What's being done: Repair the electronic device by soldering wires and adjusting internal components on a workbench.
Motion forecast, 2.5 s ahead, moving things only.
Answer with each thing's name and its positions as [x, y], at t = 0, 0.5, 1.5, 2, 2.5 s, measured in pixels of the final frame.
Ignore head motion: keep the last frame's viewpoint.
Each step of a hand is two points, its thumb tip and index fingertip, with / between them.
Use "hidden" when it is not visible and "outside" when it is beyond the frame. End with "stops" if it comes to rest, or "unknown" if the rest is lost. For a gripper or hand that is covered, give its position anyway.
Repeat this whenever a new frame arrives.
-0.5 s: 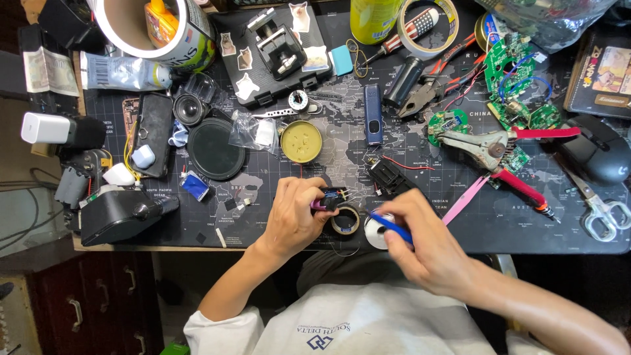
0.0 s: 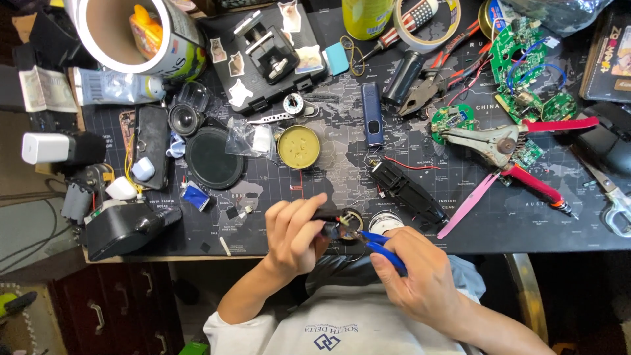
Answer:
black cylindrical electronic device: [327, 217] [327, 233] stops
left hand: [336, 233]/[318, 225] [315, 250]/[321, 247] [313, 252]/[321, 249] [312, 247]/[323, 246] [310, 244]/[323, 245]

